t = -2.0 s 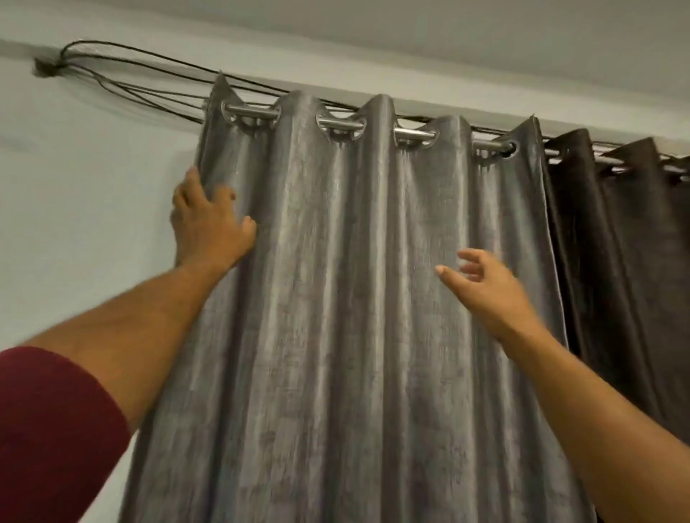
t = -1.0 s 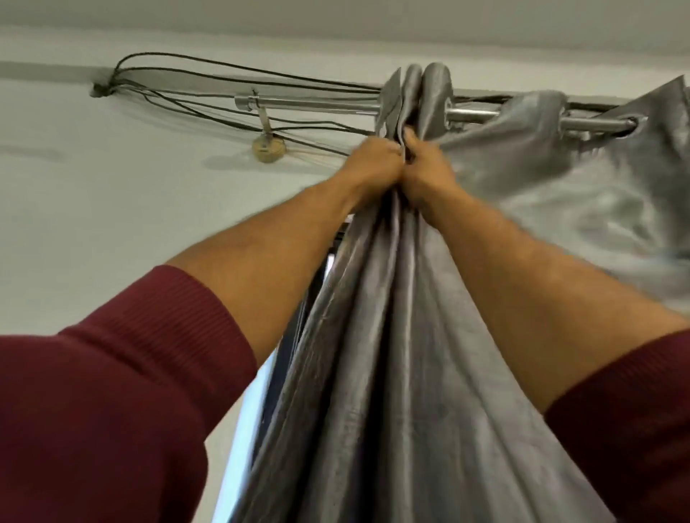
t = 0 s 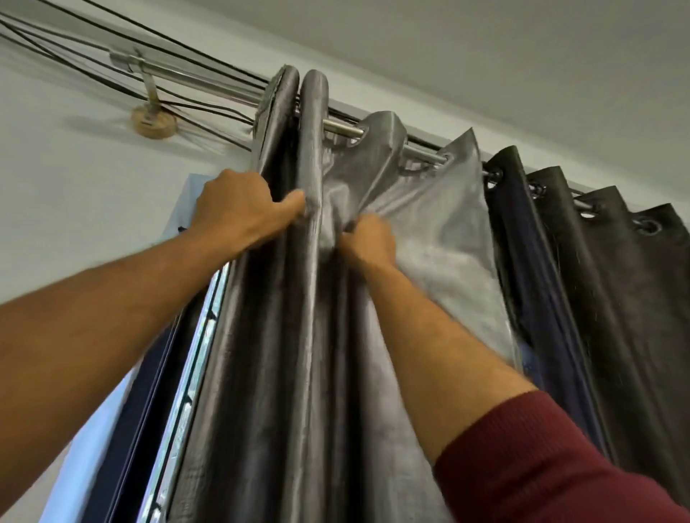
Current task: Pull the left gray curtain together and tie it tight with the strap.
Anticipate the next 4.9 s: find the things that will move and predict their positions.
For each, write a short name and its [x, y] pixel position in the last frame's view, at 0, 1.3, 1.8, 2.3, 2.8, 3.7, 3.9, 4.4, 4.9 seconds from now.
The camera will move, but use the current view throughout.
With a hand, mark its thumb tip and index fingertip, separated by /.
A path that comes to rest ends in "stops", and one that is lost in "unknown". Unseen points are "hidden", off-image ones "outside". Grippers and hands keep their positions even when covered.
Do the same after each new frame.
gray curtain: [329, 324] outside outside outside outside outside outside outside outside
left hand: [303, 184]/[261, 221] outside outside unknown
right hand: [335, 235]/[343, 241] outside outside outside unknown

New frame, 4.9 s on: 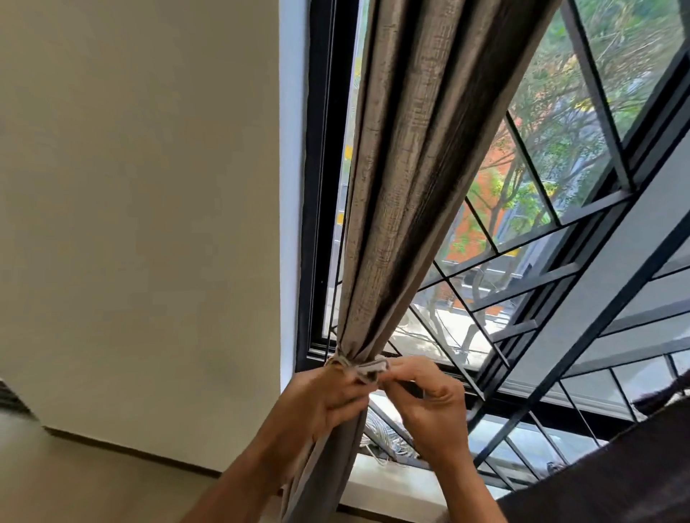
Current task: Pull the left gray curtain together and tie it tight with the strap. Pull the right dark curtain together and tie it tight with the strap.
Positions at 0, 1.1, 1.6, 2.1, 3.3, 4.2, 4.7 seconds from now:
gray curtain: [399, 221] [394, 213] [377, 215] [383, 215] outside stops
gray fabric strap: [361, 369] [362, 384] [345, 375] [355, 379] hidden hidden hidden
left hand: [360, 362]/[374, 365] [351, 390]/[349, 372] [340, 372]/[341, 385] [345, 352]/[343, 366] outside unknown
right hand: [383, 376]/[382, 376] [361, 399]/[370, 392] [362, 387]/[366, 401] [369, 388]/[372, 401] outside unknown

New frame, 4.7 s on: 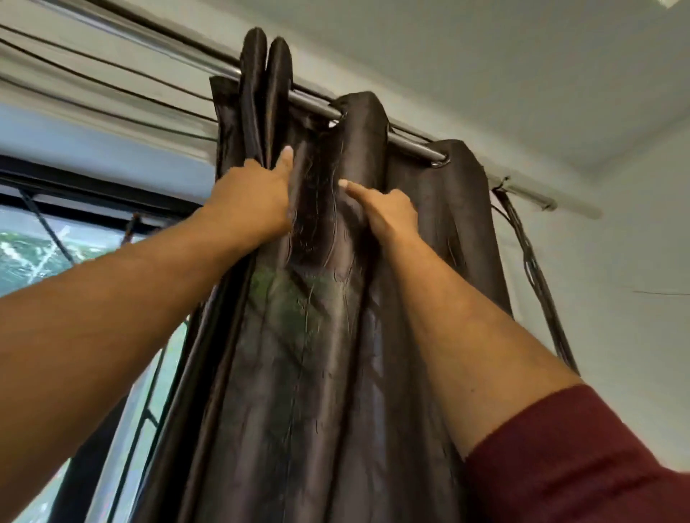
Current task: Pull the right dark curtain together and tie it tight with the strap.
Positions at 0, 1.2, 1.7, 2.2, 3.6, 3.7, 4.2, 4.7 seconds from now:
dark brown curtain: [340, 324] outside outside outside outside outside outside outside
left hand: [287, 210]/[287, 137] [372, 332]/[377, 330] outside outside unknown
right hand: [340, 183]/[385, 197] [381, 340]/[381, 336] outside outside unknown

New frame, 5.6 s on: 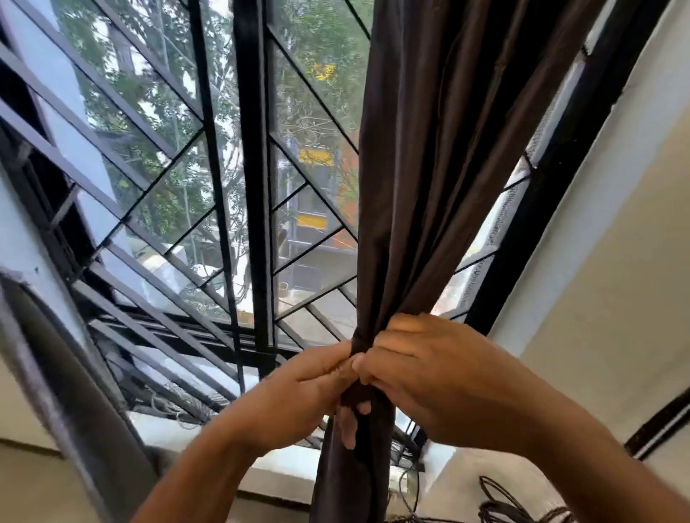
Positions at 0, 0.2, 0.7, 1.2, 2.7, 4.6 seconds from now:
dark brown curtain: [426, 226] [400, 217] [385, 192] [392, 189] [423, 190] [432, 443]
dark brown fabric strap: [363, 361] [340, 351] [334, 337] [348, 324] [374, 316] hidden
left hand: [366, 361]/[372, 390] [341, 378]/[370, 381] [352, 348]/[348, 343] [357, 348]/[352, 343] [376, 328]/[368, 317] [326, 435]/[313, 412]
right hand: [376, 382]/[369, 385] [351, 360]/[354, 333] [350, 354]/[348, 336] [358, 340]/[369, 325] [393, 322]/[391, 318] [330, 459]/[355, 426]

